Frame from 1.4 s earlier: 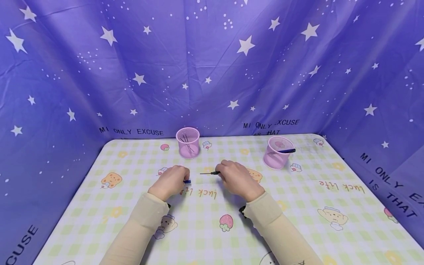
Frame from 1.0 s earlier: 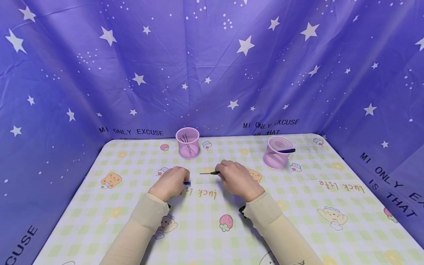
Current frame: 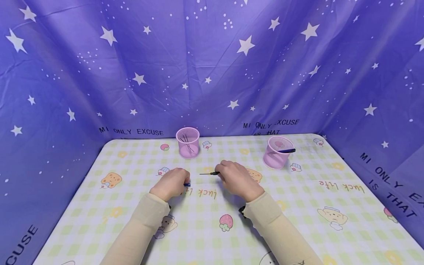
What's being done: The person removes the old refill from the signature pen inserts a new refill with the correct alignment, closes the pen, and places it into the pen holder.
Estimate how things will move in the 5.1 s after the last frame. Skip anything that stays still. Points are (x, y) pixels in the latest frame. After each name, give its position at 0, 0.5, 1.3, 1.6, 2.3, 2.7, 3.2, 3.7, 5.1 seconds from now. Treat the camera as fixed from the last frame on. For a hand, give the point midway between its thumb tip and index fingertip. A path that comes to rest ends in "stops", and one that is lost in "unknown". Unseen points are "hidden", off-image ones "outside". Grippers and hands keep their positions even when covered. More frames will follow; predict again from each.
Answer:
left hand: (187, 187) (187, 187) (187, 187) (187, 187) (196, 180) (200, 175) (203, 176) stops

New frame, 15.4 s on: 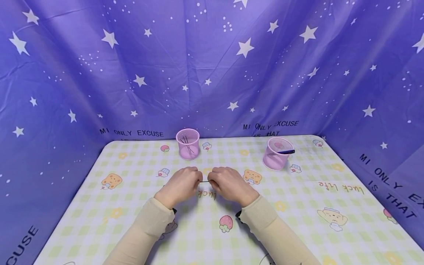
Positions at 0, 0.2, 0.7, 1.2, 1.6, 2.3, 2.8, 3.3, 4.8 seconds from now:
thin pen refill: (205, 181) (205, 181) (205, 181) (204, 181) (203, 181) (202, 181) (200, 180) (198, 179) (195, 179)
left hand: (203, 183) (203, 183) (202, 182) (201, 182) (201, 182) (199, 182) (197, 182) (195, 181) (190, 182)

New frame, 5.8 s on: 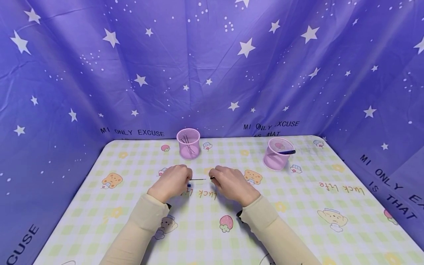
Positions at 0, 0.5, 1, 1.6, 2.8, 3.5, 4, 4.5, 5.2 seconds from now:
left hand: (192, 182) (191, 180) (190, 177) (190, 176) (189, 180) (190, 179) (189, 180) (191, 177) (189, 170)

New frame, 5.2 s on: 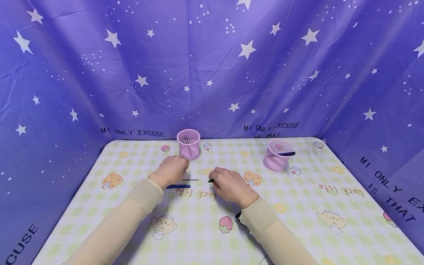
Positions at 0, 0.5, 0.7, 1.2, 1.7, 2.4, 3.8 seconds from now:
left hand: (189, 171) (191, 162) (191, 157) (193, 151) (196, 149) (200, 150) (202, 145)

